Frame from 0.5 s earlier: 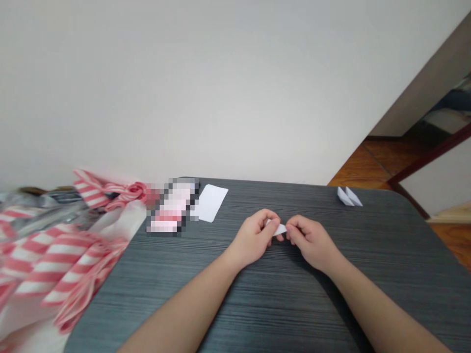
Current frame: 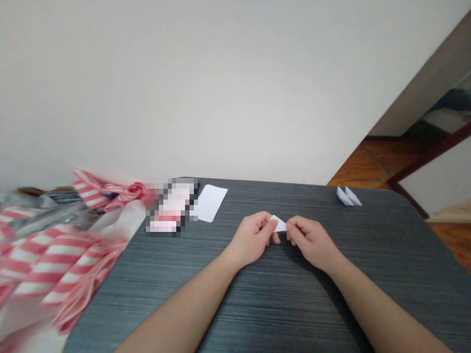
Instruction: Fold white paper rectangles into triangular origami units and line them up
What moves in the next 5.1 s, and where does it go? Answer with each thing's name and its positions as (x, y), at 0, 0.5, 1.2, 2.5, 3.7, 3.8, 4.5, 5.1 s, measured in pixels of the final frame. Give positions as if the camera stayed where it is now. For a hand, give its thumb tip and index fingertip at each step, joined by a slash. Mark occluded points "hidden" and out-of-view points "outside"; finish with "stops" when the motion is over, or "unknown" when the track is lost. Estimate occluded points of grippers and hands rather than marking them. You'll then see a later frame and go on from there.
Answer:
left hand: (279, 221)/(278, 233) (278, 222)/(277, 237) (279, 219)/(279, 229) (274, 218)/(275, 232) (286, 233)/(290, 226) (287, 236)/(290, 228) (286, 228)/(286, 223) (284, 225)/(289, 219)
right hand: (289, 227)/(290, 239) (287, 230)/(289, 243) (290, 227)/(294, 239) (295, 219)/(295, 233) (286, 229)/(286, 231) (286, 229)/(286, 232) (288, 225)/(286, 225) (290, 226)/(283, 218)

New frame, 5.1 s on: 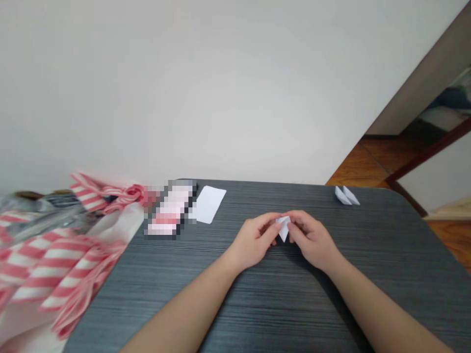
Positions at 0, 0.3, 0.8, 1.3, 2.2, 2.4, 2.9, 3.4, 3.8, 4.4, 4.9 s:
left hand: (283, 225)/(287, 220) (274, 221)/(280, 213) (280, 225)/(277, 215) (280, 226)/(280, 222) (278, 227)/(276, 236) (279, 226)/(277, 236) (281, 228)/(279, 241) (281, 227)/(279, 242) (282, 229)/(279, 245) (279, 225)/(275, 244) (277, 223)/(275, 243)
right hand: (288, 226)/(281, 219) (289, 225)/(280, 222) (285, 228)/(284, 215) (281, 232)/(286, 241) (278, 236)/(284, 246) (278, 236)/(284, 245) (281, 233)/(286, 242) (283, 228)/(288, 242) (286, 225)/(288, 241) (284, 227)/(291, 244) (281, 235)/(284, 244)

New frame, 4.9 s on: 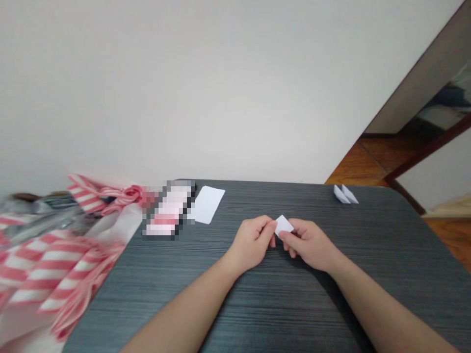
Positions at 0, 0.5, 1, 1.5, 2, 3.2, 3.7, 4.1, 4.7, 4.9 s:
left hand: (276, 223)/(274, 242) (277, 224)/(276, 238) (273, 219)/(271, 233) (276, 222)/(276, 235) stops
right hand: (280, 234)/(283, 244) (279, 240)/(280, 246) (280, 239)/(280, 225) (281, 234)/(280, 233) (285, 227)/(283, 233) (285, 225)/(286, 237) (284, 227)/(288, 240) (283, 228)/(287, 241) (282, 228)/(287, 241) (285, 226)/(289, 238)

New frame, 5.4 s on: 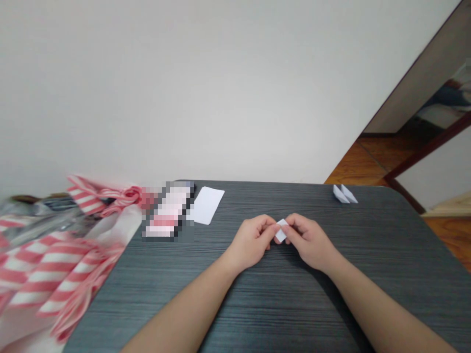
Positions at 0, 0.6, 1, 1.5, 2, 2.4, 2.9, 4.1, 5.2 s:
left hand: (280, 226)/(279, 237) (278, 227)/(275, 245) (275, 224)/(271, 242) (270, 218)/(268, 233) (271, 219)/(269, 235) (271, 218)/(269, 233) (272, 221)/(273, 235) (280, 229)/(275, 241) (273, 220)/(277, 230)
right hand: (283, 227)/(286, 238) (284, 226)/(287, 238) (283, 225)/(287, 238) (285, 222)/(290, 234) (285, 221)/(290, 233) (286, 222)/(289, 232) (286, 225)/(291, 236) (281, 231)/(286, 240) (284, 230)/(279, 229)

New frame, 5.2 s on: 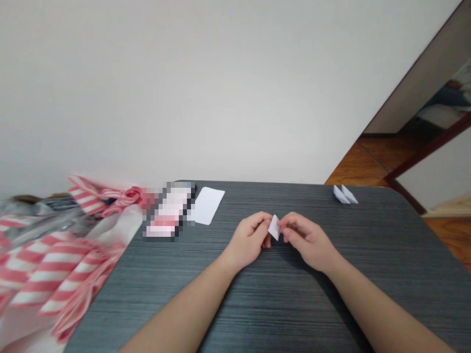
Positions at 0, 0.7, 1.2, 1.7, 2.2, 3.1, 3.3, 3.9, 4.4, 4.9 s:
left hand: (274, 221)/(277, 230) (278, 225)/(275, 239) (274, 220)/(275, 236) (279, 225)/(281, 241) (281, 228)/(283, 242) (278, 225)/(277, 245) (279, 226)/(275, 244) (279, 227)/(275, 245) (277, 225)/(274, 240) (276, 225)/(274, 241)
right hand: (284, 230)/(279, 229) (282, 230)/(284, 228) (282, 236)/(276, 234) (285, 229)/(284, 234) (284, 227)/(282, 222) (283, 227)/(289, 240) stops

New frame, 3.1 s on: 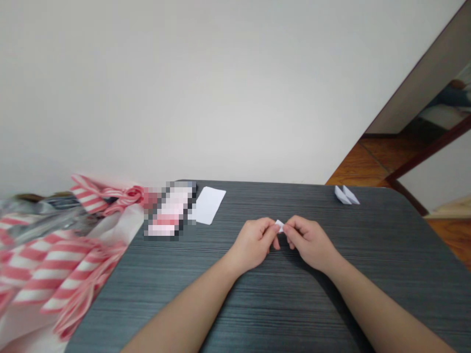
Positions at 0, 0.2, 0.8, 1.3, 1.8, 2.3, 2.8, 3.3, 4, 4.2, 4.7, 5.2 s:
left hand: (280, 226)/(278, 245) (280, 227)/(276, 245) (280, 227)/(276, 245) (278, 225)/(275, 241) (277, 226)/(275, 241) (274, 222)/(273, 237) (276, 225)/(276, 232) (283, 230)/(284, 230) (281, 230)/(286, 229) (281, 229)/(285, 230) (282, 227)/(282, 235) (279, 228)/(278, 218)
right hand: (284, 228)/(290, 241) (284, 229)/(289, 242) (284, 229)/(289, 242) (285, 227)/(291, 239) (285, 227)/(291, 240) (287, 225)/(292, 237) (288, 225)/(294, 237) (287, 223)/(291, 239) (282, 230)/(284, 234) (282, 231)/(283, 235) (281, 232)/(282, 234) (285, 229)/(279, 225)

